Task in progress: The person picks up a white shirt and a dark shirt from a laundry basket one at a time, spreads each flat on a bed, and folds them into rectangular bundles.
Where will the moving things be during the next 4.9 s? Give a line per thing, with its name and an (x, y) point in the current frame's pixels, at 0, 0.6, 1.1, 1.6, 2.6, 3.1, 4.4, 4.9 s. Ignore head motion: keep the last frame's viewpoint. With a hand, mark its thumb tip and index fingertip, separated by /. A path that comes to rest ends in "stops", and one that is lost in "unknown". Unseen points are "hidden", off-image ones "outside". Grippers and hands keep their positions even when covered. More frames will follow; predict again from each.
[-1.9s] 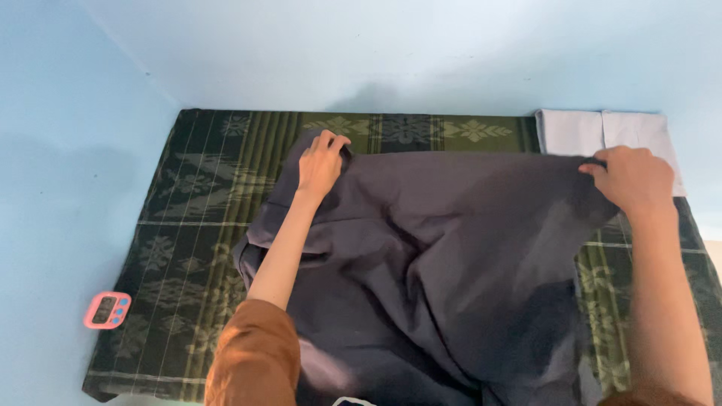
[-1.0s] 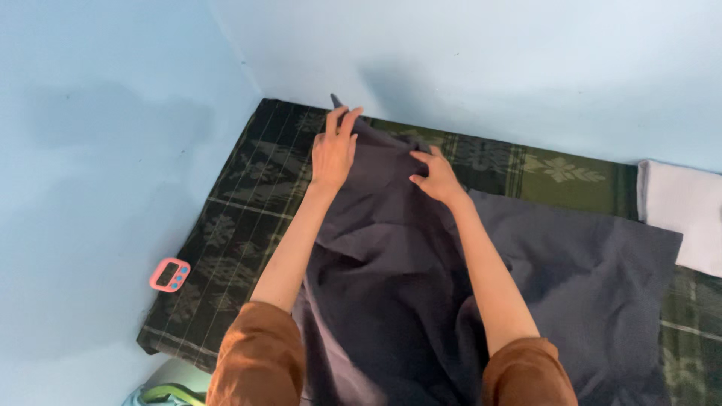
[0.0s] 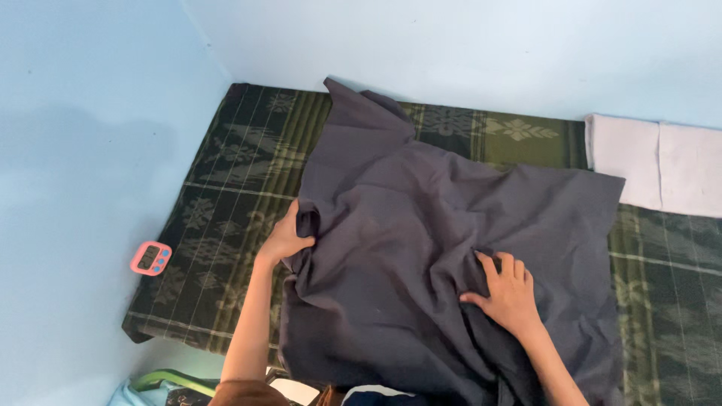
dark gray button-up shirt: (440, 276) (431, 297) (431, 290) (431, 239) (426, 284) (419, 274) (424, 286) (429, 277)
left hand: (315, 241)/(297, 196) (302, 212)/(290, 184) (324, 169)/(313, 157) (310, 109)/(302, 81) (271, 234)/(262, 176) (408, 188)/(419, 162) (401, 200)/(413, 188) (383, 188)/(373, 177)
right hand: (472, 284)/(488, 253) (509, 254)/(507, 232) (554, 237)/(555, 227) (579, 150)/(587, 134) (568, 316)/(615, 280) (541, 204)/(531, 174) (566, 229)/(564, 206) (578, 214)/(594, 208)

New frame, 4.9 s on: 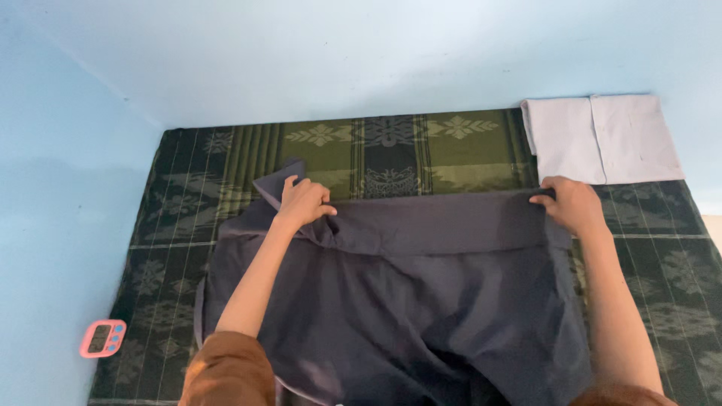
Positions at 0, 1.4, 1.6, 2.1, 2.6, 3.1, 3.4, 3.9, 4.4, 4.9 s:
dark gray button-up shirt: (400, 293) (390, 295) (396, 290) (393, 270) (381, 276) (371, 278) (367, 276) (383, 271) (380, 271) (396, 277)
left hand: (335, 212)/(322, 203) (230, 237)/(225, 219) (235, 233)/(222, 225) (225, 192)/(209, 184) (234, 237)/(240, 221) (281, 308)/(285, 290) (249, 290)/(242, 293) (252, 212)/(226, 195) (250, 207)/(234, 187) (319, 200)/(317, 181)
right hand: (531, 198)/(545, 188) (335, 270)/(310, 296) (323, 204)/(309, 198) (322, 179)/(323, 169) (294, 279)/(282, 263) (317, 271)/(322, 264) (340, 266)/(346, 262) (304, 208)/(300, 190) (300, 220)/(296, 195) (415, 201)/(413, 178)

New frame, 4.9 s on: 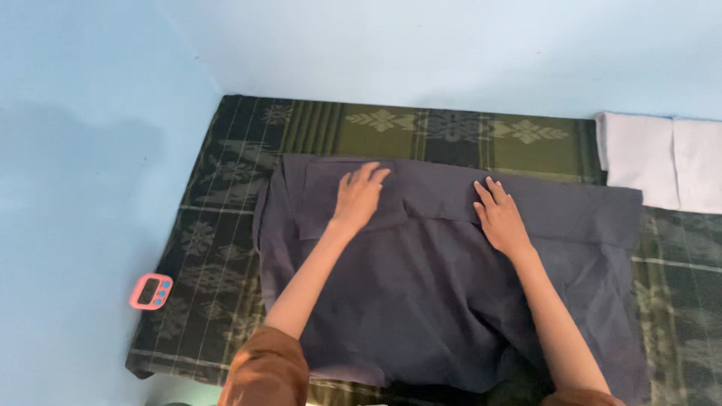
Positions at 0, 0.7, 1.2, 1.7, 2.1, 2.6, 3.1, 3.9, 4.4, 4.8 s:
dark gray button-up shirt: (446, 276) (439, 269) (450, 264) (457, 240) (464, 249) (436, 248) (452, 233) (467, 227) (460, 223) (459, 216)
left hand: (380, 188)/(382, 168) (390, 174)/(388, 155) (350, 166)/(347, 156) (387, 173)/(387, 144) (317, 267)/(300, 244) (257, 327)/(227, 304) (265, 205)/(261, 192) (412, 249)/(420, 234) (409, 237)/(417, 220) (447, 266)/(454, 242)
right hand: (476, 205)/(478, 181) (584, 202)/(597, 186) (606, 188)/(617, 181) (553, 199)/(571, 170) (422, 358)/(421, 327) (418, 338)/(420, 332) (416, 225)/(423, 218) (455, 264)/(462, 248) (613, 305)/(622, 295) (629, 239)/(636, 235)

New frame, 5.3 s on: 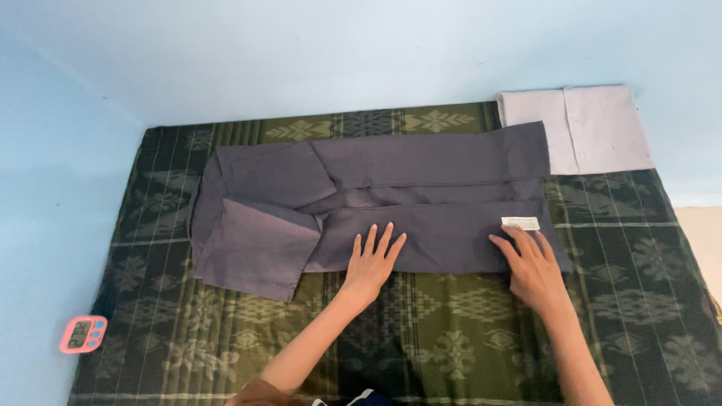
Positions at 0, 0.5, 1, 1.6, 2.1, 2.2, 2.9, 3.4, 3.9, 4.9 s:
dark gray button-up shirt: (378, 206) (387, 203) (384, 206) (382, 203) (379, 207) (379, 206) (381, 206) (379, 205) (369, 208) (360, 221)
left hand: (374, 274)/(404, 235) (406, 252)/(428, 228) (415, 269)/(445, 249) (425, 227)/(421, 198) (469, 225)/(472, 197) (469, 225)/(472, 198) (470, 224)/(473, 196) (464, 220)/(463, 191) (336, 217)/(335, 195) (214, 231)/(196, 212)
right hand: (522, 265)/(496, 236) (570, 235)/(554, 217) (579, 266)/(565, 233) (496, 210)/(509, 185) (520, 191)/(529, 184) (518, 189)/(529, 176) (522, 217)/(552, 202) (514, 204)/(526, 189) (481, 216)/(492, 190) (296, 242)/(311, 202)

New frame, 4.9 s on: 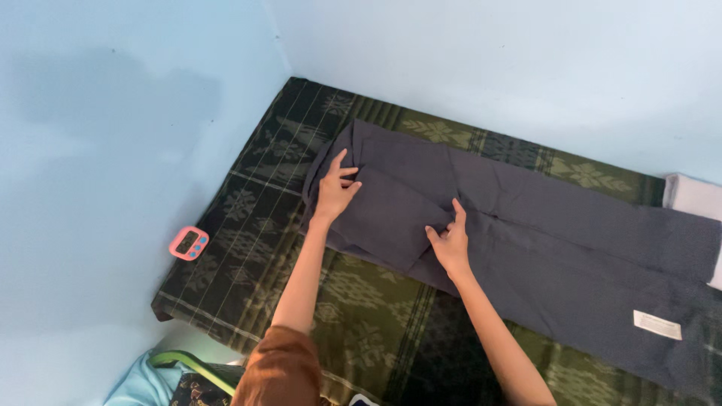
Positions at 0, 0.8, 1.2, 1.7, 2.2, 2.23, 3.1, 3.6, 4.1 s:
dark gray button-up shirt: (502, 237) (476, 251) (462, 259) (465, 263) (466, 261) stops
left hand: (355, 184)/(349, 160) (291, 246)/(280, 207) (265, 248)/(262, 230) (280, 197)/(270, 191) (454, 244)/(466, 233) (466, 246)/(481, 236) (478, 262)/(493, 247) (490, 273)/(488, 263) (496, 269)/(507, 249)
right hand: (428, 228)/(457, 197) (377, 278)/(363, 256) (364, 310)/(341, 284) (356, 304)/(336, 281) (562, 272)/(556, 247) (582, 273)/(577, 246) (644, 292)/(638, 276) (642, 297)/(651, 290) (647, 277)/(671, 274)

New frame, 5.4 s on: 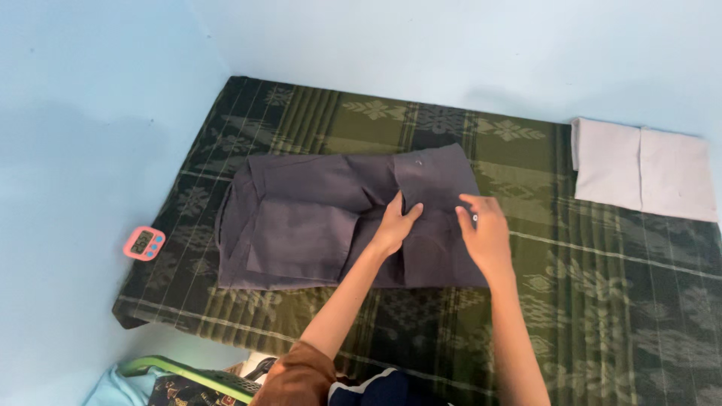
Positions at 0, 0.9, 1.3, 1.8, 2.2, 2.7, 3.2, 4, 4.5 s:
dark gray button-up shirt: (355, 220) (318, 225) (315, 224) (317, 228) (311, 225) (312, 229) (391, 240) (341, 242) (323, 239)
left hand: (419, 203)/(414, 186) (256, 210)/(247, 195) (252, 213)/(236, 192) (313, 192)/(308, 170) (282, 227)/(265, 205) (270, 243)/(259, 219) (347, 262)/(339, 233) (313, 247)/(309, 223) (285, 238)/(283, 221)
right hand: (454, 210)/(459, 198) (351, 230)/(358, 203) (347, 228)/(355, 203) (340, 195)/(341, 171) (347, 214)/(356, 186) (380, 223)/(387, 203) (454, 240)/(462, 204) (330, 245)/(333, 207) (334, 257)/(339, 226)

